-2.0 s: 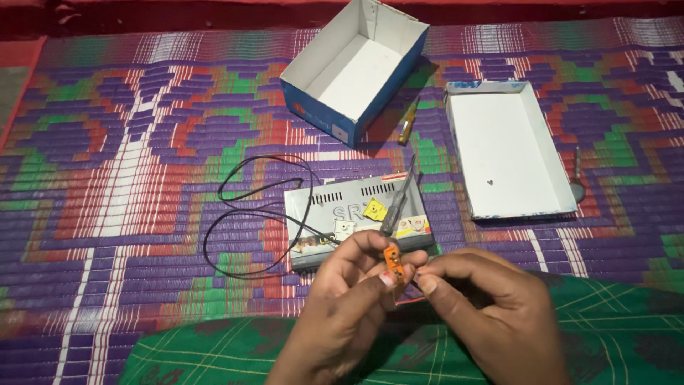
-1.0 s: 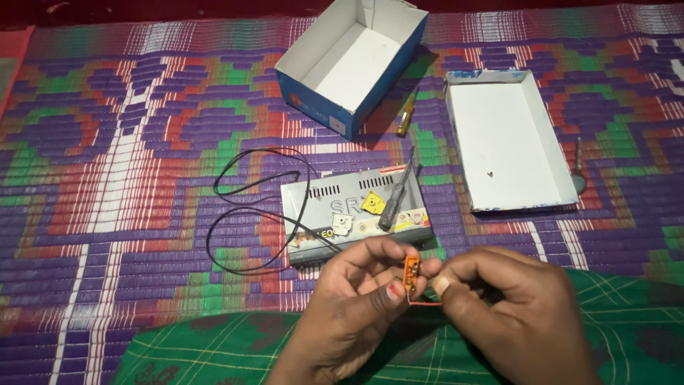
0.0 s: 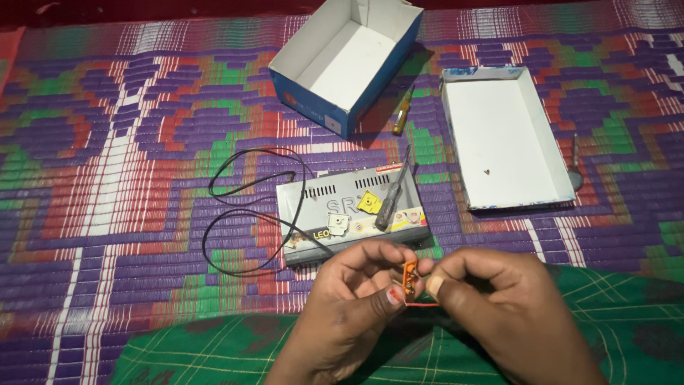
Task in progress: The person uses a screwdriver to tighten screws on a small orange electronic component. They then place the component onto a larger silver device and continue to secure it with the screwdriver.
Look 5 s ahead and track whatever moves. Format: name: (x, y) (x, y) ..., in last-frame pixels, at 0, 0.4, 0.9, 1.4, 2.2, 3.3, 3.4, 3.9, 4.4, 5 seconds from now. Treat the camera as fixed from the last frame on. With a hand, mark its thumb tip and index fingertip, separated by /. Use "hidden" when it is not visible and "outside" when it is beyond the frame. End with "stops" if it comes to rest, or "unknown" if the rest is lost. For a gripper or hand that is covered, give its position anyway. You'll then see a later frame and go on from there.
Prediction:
right hand: (435, 284)/(434, 296) (436, 286)/(443, 298) (440, 284)/(439, 303) (435, 279)/(436, 290) (444, 282)/(442, 270) (436, 282)/(457, 267) (434, 279)/(456, 266) (448, 284)/(467, 272) (440, 280)/(465, 272) (434, 283)/(450, 266)

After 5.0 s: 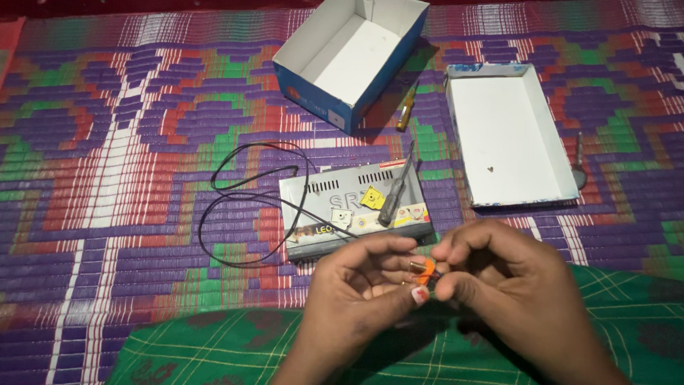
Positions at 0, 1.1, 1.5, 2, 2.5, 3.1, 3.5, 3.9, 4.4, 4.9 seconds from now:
small orange two-pin plug: (425, 272) (419, 265) (421, 263) (420, 262) (416, 268) (412, 263) (411, 260) (414, 262) (411, 269) (409, 276)
left hand: (416, 296)/(411, 247) (412, 281)/(391, 247) (412, 280)/(401, 252) (410, 278)/(412, 247) (401, 268)/(403, 250) (398, 259)/(413, 247) (394, 259)/(409, 244) (399, 263)/(405, 244) (398, 262)/(404, 254) (396, 263)/(401, 259)
right hand: (440, 280)/(455, 263) (440, 267)/(434, 258) (439, 268)/(437, 258) (432, 263)/(436, 254) (430, 265)/(430, 255) (430, 251)/(420, 251) (430, 250)/(420, 253) (431, 250)/(426, 254) (427, 257)/(424, 265) (423, 256)/(420, 261)

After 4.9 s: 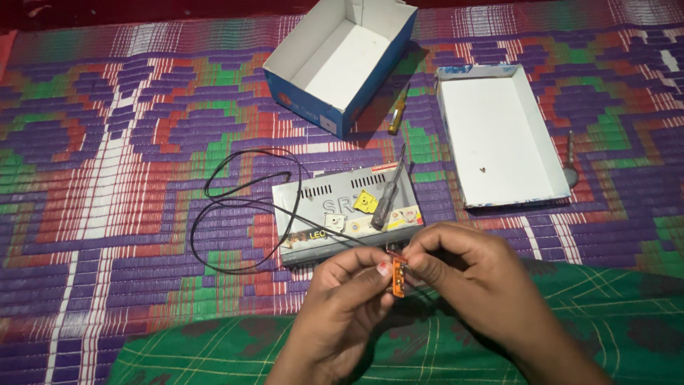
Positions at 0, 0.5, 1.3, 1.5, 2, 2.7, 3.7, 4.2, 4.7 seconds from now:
small orange two-pin plug: (398, 278) (377, 266) (350, 245) (352, 244) (334, 238) (343, 225) (369, 243) stops
yellow-handled screwdriver: (399, 113) (399, 113) (399, 113) (399, 113) (399, 113) (393, 119) (439, 230) (441, 222) (442, 220)
black power cable: (253, 201) (245, 198) (245, 198) (239, 201) (242, 187) stops
left hand: (384, 265)/(390, 261) (363, 264)/(362, 254) (344, 247)/(349, 222) (345, 246)/(351, 226) (330, 240)/(331, 220) (338, 225)/(340, 207) (357, 240)/(360, 224) (361, 241)/(366, 226) (362, 241)/(367, 224)
right hand: (410, 258)/(408, 263) (515, 150)/(509, 145) (395, 234)/(390, 213) (386, 243)/(375, 218) (394, 219)/(393, 195) (390, 140)/(395, 132) (506, 237)/(494, 216) (507, 231)/(497, 210) (510, 229)/(498, 209)

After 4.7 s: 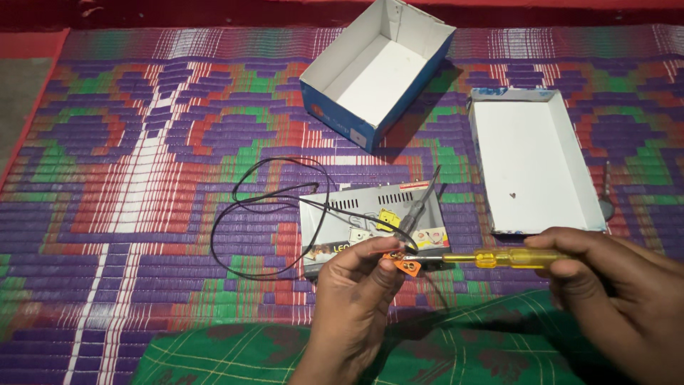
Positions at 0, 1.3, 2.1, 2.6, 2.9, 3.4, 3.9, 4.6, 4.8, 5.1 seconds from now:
yellow-handled screwdriver: (494, 258) (488, 271) (484, 276) (486, 274) (486, 274) (487, 275) (488, 276) (488, 290) (492, 294) (495, 292)
right hand: (552, 262)/(537, 238) (551, 283)/(562, 281) (510, 305)/(487, 264) (514, 306)/(492, 261) (514, 305)/(491, 261) (520, 308)/(492, 264) (518, 304)/(497, 266) (497, 315)/(495, 280) (498, 319)/(492, 285) (495, 327)/(491, 279)

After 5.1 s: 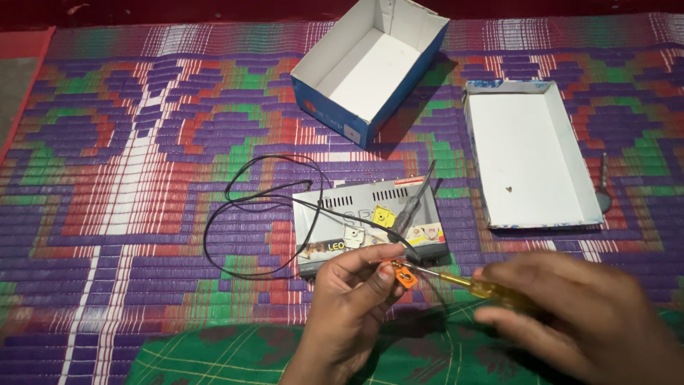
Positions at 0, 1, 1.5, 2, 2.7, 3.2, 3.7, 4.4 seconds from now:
small orange two-pin plug: (403, 275) (405, 276) (403, 283) (405, 280) (409, 284) (410, 284) (409, 283) (408, 293)
yellow-handled screwdriver: (487, 290) (483, 291) (476, 301) (485, 301) (482, 301) (483, 293) (484, 294) (479, 314)
left hand: (390, 269)/(398, 251) (396, 273)/(402, 255) (398, 279)/(403, 261) (400, 277)/(405, 258) (399, 277)/(410, 261) (401, 274)/(412, 262) (400, 274)/(411, 263) (404, 288)/(409, 278)
right hand: (492, 324)/(487, 276) (486, 317)/(483, 280) (487, 305)/(480, 310) (478, 308)/(471, 293) (497, 325)/(469, 284) (495, 327)/(480, 290) (490, 329)/(479, 296) (480, 324)/(464, 299)

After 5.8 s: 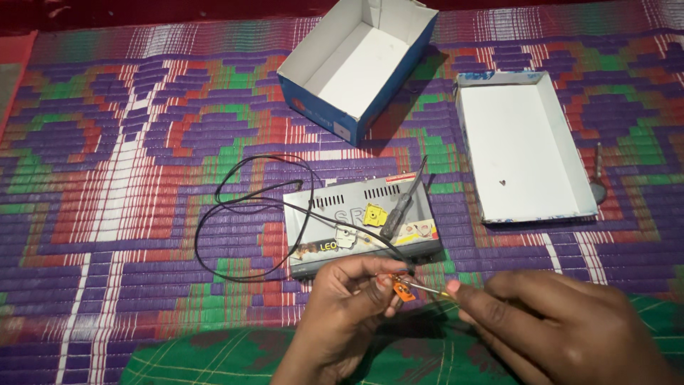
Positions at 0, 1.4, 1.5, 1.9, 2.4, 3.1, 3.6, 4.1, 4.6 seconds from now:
small orange two-pin plug: (400, 289) (405, 293) (405, 290) (405, 295) (404, 295) (404, 306) (405, 315) (391, 279) (392, 279)
yellow-handled screwdriver: (468, 303) (475, 293) (477, 289) (477, 288) (474, 294) (469, 314) (473, 326) (457, 278) (470, 277)
left hand: (390, 280)/(404, 268) (394, 287)/(395, 273) (391, 286)/(389, 271) (390, 289)/(392, 274) (394, 287)/(402, 275) (396, 304)/(404, 291) (401, 307)/(409, 295) (381, 282)/(387, 260) (380, 280)/(392, 255)
right hand: (481, 335)/(467, 301) (482, 316)/(474, 286) (481, 314)/(472, 282) (480, 315)/(469, 280) (476, 316)/(470, 288) (471, 334)/(459, 305) (467, 331)/(467, 344) (437, 300)/(432, 282) (455, 291)/(432, 264)

